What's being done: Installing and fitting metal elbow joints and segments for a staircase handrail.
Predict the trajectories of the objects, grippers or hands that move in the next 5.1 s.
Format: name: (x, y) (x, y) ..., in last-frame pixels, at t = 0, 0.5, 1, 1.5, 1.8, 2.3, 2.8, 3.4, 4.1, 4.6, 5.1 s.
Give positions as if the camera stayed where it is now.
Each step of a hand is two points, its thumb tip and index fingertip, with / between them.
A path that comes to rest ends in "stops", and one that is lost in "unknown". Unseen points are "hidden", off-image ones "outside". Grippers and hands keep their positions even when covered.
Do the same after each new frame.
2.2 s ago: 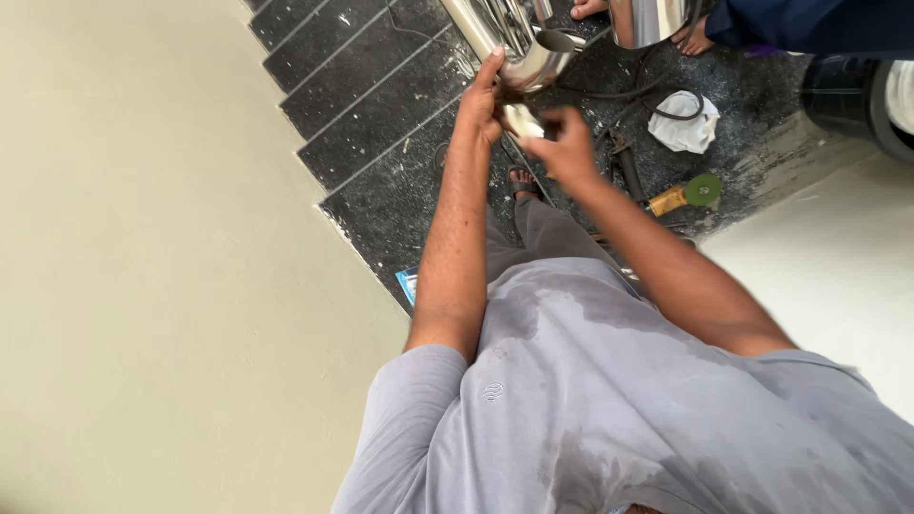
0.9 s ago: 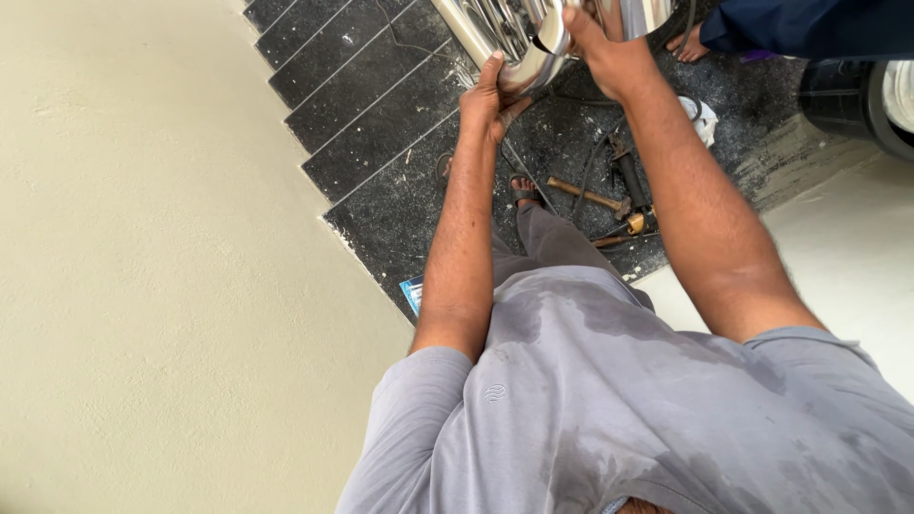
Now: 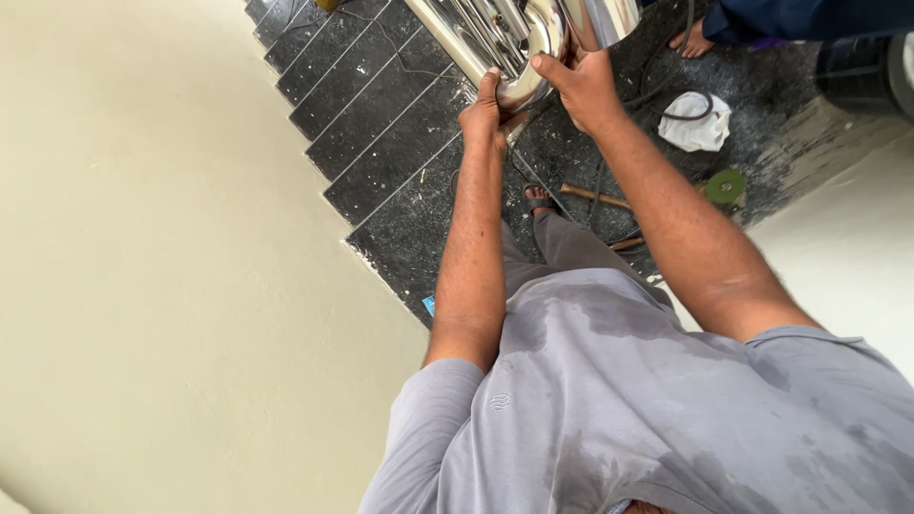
curved stainless steel elbow: (523, 87) (518, 89) (564, 90) (580, 87) (577, 94) (608, 102) (612, 106) (609, 106) (567, 122) (570, 117) (564, 107)
curved stainless steel elbow: (548, 31) (554, 30) (613, 37) (639, 29) (634, 41) (677, 37) (672, 45) (668, 49) (611, 73) (614, 62) (614, 62)
left hand: (493, 70)/(502, 88) (481, 79)/(496, 91) (545, 95)/(558, 55) (555, 100)/(576, 59) (558, 103)/(579, 63) (587, 114)/(601, 83) (591, 113)/(604, 88) (589, 115)/(604, 87) (546, 138)/(572, 102) (553, 128)/(574, 98) (542, 117)/(565, 88)
right hand: (533, 60)/(543, 20) (539, 57)/(540, 50) (598, 58)/(600, 46) (619, 55)/(626, 61) (618, 61)/(628, 48) (651, 70)/(672, 35) (656, 79)/(662, 51) (651, 86)/(669, 54) (600, 103)/(623, 74) (599, 91)/(620, 67) (597, 90)/(611, 69)

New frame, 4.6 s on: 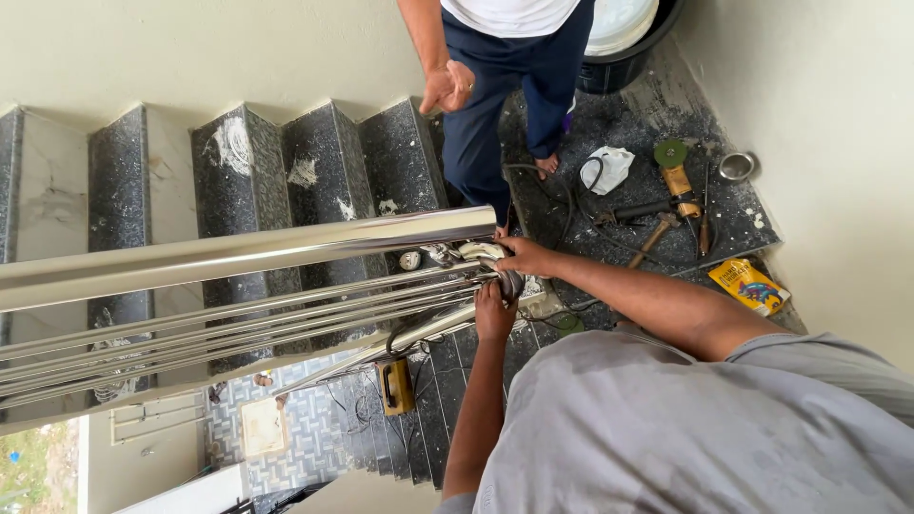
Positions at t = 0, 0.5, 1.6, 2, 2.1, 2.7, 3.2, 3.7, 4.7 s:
curved stainless steel elbow: (511, 286) (505, 287) (514, 229) (515, 283) (515, 286) (522, 301) (511, 286) (514, 291) (509, 297)
curved stainless steel elbow: (483, 253) (481, 254) (530, 162) (512, 229) (514, 235) (523, 252) (519, 231) (511, 250) (508, 254)
left hand: (515, 300)/(498, 281) (506, 304)/(492, 283) (493, 328)/(475, 322) (499, 296)/(497, 275) (511, 300)/(501, 281) (517, 322)/(501, 295) (517, 312)/(494, 286) (519, 312)/(494, 285) (511, 319)/(493, 291)
right hand: (494, 268)/(490, 246) (493, 270)/(488, 254) (547, 185)/(516, 182) (530, 242)/(508, 235) (529, 245)/(507, 242) (532, 268)/(516, 255) (528, 246)/(520, 230) (521, 258)/(520, 254) (516, 269)/(510, 260)

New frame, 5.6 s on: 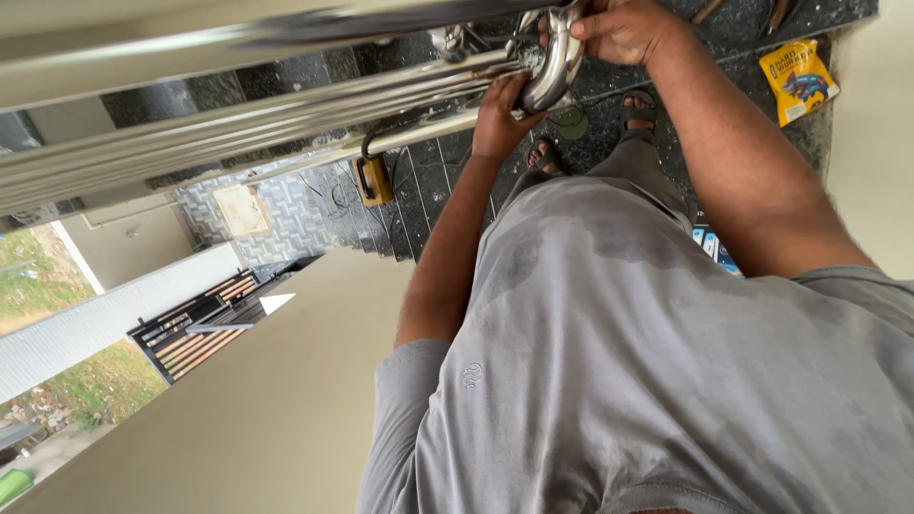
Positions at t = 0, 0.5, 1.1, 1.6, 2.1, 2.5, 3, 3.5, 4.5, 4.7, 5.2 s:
curved stainless steel elbow: (546, 89) (549, 97) (540, 101) (530, 103) (527, 113) (529, 114) (524, 115) (526, 117) (526, 111) stops
curved stainless steel elbow: (566, 26) (565, 17) (559, 32) (544, 47) (530, 40) (536, 40) (533, 57) (534, 60) (528, 26) (518, 34) (528, 30)
left hand: (543, 117)/(526, 73) (545, 124)/(530, 84) (532, 139)/(501, 93) (530, 130)/(511, 91) (523, 139)/(506, 102) (523, 144)/(505, 106) stops
right hand: (570, 32)/(555, 17) (571, 47)/(554, 25) (561, 52)/(553, 38) (544, 50)/(545, 40) (534, 60)/(531, 51) (548, 72)/(531, 53) (544, 91)/(527, 66) (544, 93)/(528, 66) (519, 78)/outside (507, 80)/(496, 8) (516, 74)/(497, 6)

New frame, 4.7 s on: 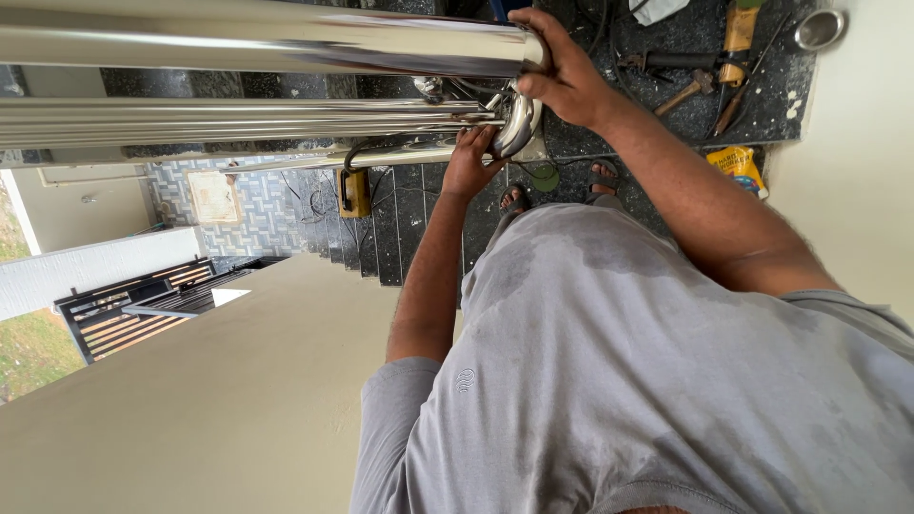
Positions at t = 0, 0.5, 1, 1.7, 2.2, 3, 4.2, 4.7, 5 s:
curved stainless steel elbow: (517, 128) (517, 124) (520, 122) (518, 119) (516, 116) (523, 105) (507, 108) stops
curved stainless steel elbow: (534, 51) (546, 50) outside (549, 40) (532, 37) (586, 27) hidden hidden hidden
left hand: (506, 161)/(495, 123) (504, 162)/(495, 125) (504, 161)/(495, 123) (505, 158)/(494, 120) (501, 157)/(491, 119) (507, 150)/(503, 116) (492, 148)/(487, 111) stops
right hand: (516, 92)/(517, 23) (527, 88)/(520, 20) (539, 32)/outside (539, 77)/(531, 4) (514, 81)/(505, 4) (600, 6)/(583, 6) unknown

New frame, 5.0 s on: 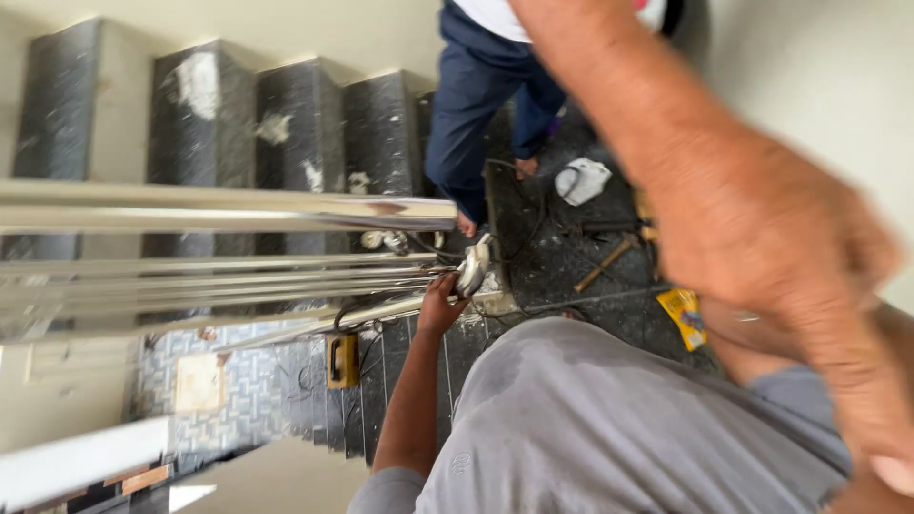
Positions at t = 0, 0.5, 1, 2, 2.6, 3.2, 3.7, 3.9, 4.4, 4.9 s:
curved stainless steel elbow: (473, 268) (475, 273) (534, 280) (456, 172) (474, 170) (546, 177) (123, 378) (150, 354) (323, 283) (229, 378)
curved stainless steel elbow: hidden (814, 132) (681, 220) (805, 197) (810, 189) (629, 230) (720, 186) (754, 169) (840, 128) (875, 133)
left hand: (465, 302)/(456, 276) (470, 305)/(458, 279) (527, 320)/(515, 288) (527, 189)/(446, 180) (534, 189)/(477, 164) (569, 220)/(519, 189) (237, 313)/(203, 337) (257, 304)/(189, 342) (329, 275)/(275, 293) (300, 354)/(270, 352)

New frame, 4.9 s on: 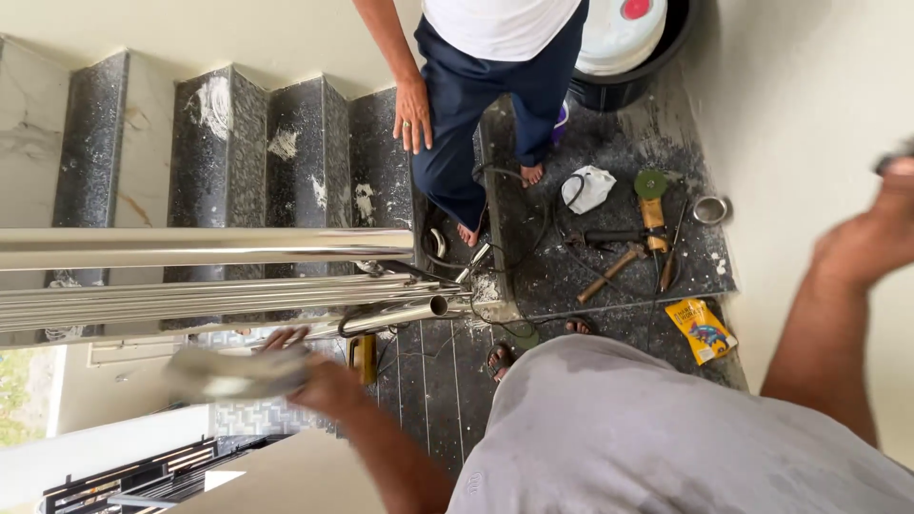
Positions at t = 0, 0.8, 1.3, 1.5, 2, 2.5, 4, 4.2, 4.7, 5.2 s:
curved stainless steel elbow: (240, 374) (418, 361) (511, 336) (533, 334) (495, 288) (492, 264) (506, 270) stops
curved stainless steel elbow: (897, 157) (670, 225) (623, 344) (615, 329) (605, 310) (656, 316) (557, 332) (565, 350) (567, 350) (573, 347)
left hand: (308, 353)/(280, 350) (422, 355)/(428, 347) (536, 354)/(536, 339) (525, 326)/(542, 329) (520, 316)/(496, 302) (494, 297)/(475, 271) (515, 300)/(494, 273) stops
right hand: (892, 168)/(899, 166) (658, 245)/(676, 206) (613, 364)/(602, 324) (611, 347)/(608, 313) (589, 318)/(588, 296) (638, 305)/(643, 282) (540, 333)/(535, 309) (548, 346)/(546, 333) (556, 344)/(554, 329) (563, 341)/(561, 326)

